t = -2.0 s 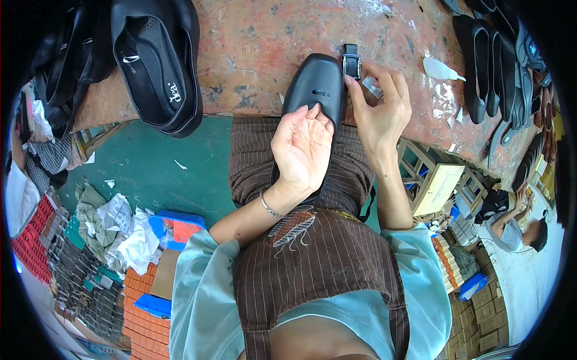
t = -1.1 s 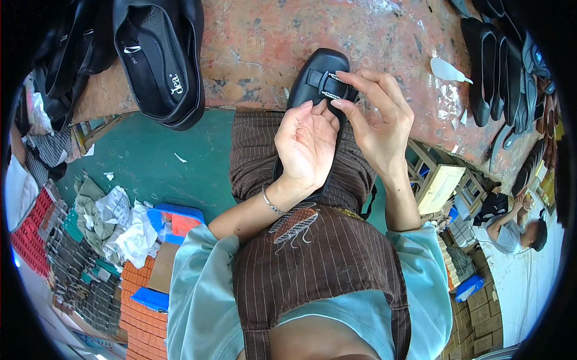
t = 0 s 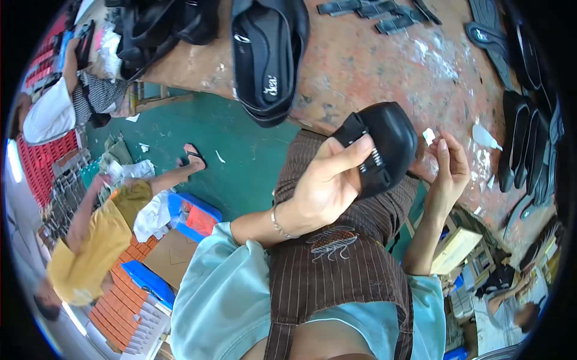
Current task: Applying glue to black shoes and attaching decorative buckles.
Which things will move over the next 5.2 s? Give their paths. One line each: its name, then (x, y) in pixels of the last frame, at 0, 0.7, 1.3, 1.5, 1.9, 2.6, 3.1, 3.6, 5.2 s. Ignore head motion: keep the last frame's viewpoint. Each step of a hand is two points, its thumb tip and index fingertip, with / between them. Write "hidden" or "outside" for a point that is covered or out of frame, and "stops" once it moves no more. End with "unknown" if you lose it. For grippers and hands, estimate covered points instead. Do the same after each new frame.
black square-toe shoe: (374, 151) outside outside stops
black strap with rhinestone buckle: (368, 155) outside outside stops
black square-toe shoe: (296, 63) (291, 29) (429, 94) (403, 128) (409, 106) (391, 153) (389, 151) stops
black square-toe shoe: (261, 52) (263, 40) (335, 75) (361, 98) (349, 92) stops
small white glue bottle: (485, 138) (485, 138) (485, 138) (485, 138) (485, 138) (457, 160) (421, 159) (417, 157) (484, 139)
right hand: (440, 142)/(439, 130) (292, 55)/(310, 41) (438, 119)/(440, 110) (410, 144)/(413, 137) (473, 167)/(484, 168) (444, 159)/(452, 152) (416, 167)/(427, 157) (415, 165)/(426, 164) (475, 140)/(483, 134)

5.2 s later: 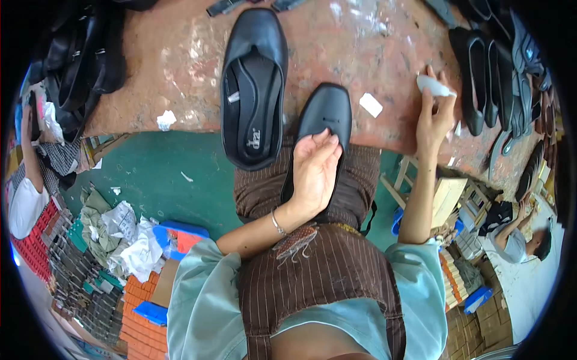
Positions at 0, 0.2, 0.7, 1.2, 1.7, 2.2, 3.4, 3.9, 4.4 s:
black square-toe shoe: (254, 88) (254, 88) (254, 88) (254, 88) (254, 88) (254, 88) (258, 92) (270, 82) (270, 82)
black strap with rhinestone buckle: outside outside (296, 3) (353, 60) (334, 110) (317, 118) hidden hidden hidden
left hand: (328, 141)/(323, 135) (329, 141)/(325, 137) (330, 137)/(326, 135) (327, 138)/(323, 135) (306, 130)/(321, 124) (308, 128)/(328, 113) unknown
right hand: (424, 90)/(432, 81) (453, 108)/(474, 106) (316, 9)/outside (364, 69)/(368, 53) (358, 116)/(362, 89) (343, 131)/(340, 103) (283, 113)/(303, 67) (381, 120)/(390, 110) (420, 89)/(429, 90)

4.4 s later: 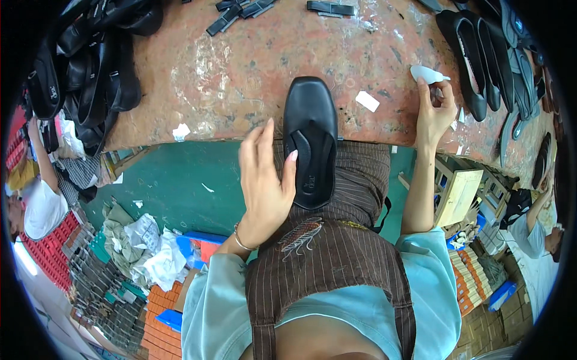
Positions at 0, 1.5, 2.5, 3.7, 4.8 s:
small white glue bottle: (427, 75) (334, 122) (333, 123) (422, 68) (422, 68)
black strap with rhinestone buckle: (330, 8) hidden hidden (321, 6) (308, 114)
left hand: (281, 151)/(273, 126) (318, 139)/(310, 128) (317, 137)/(312, 132) (310, 138)/(304, 135) (304, 139)/(305, 132)
right hand: (418, 80)/(429, 80) (346, 131)/(345, 118) (348, 131)/(346, 118) (340, 15)/(334, 3) (329, 127)/(320, 104)

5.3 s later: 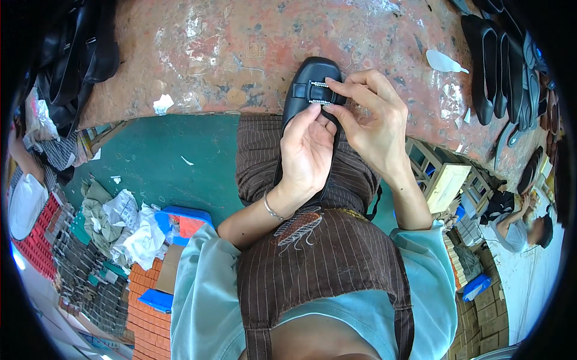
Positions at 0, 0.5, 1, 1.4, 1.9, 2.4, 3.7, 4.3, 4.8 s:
black square-toe shoe: (311, 112) (289, 124) (38, 121) hidden hidden hidden hidden hidden hidden
black strap with rhinestone buckle: (318, 93) (274, 101) hidden hidden hidden hidden hidden hidden hidden
black square-toe shoe: hidden hidden hidden hidden hidden hidden (111, 65) (245, 69) (238, 66)
black square-toe shoe: hidden hidden hidden hidden hidden hidden (324, 57) (324, 57) (371, 64)
left hand: (310, 103)/(322, 92) (268, 104)/(281, 90) unknown
right hand: (337, 105)/(334, 82) (381, 119)/(390, 105) (497, 116)/(502, 112) (504, 47)/(506, 32) unknown

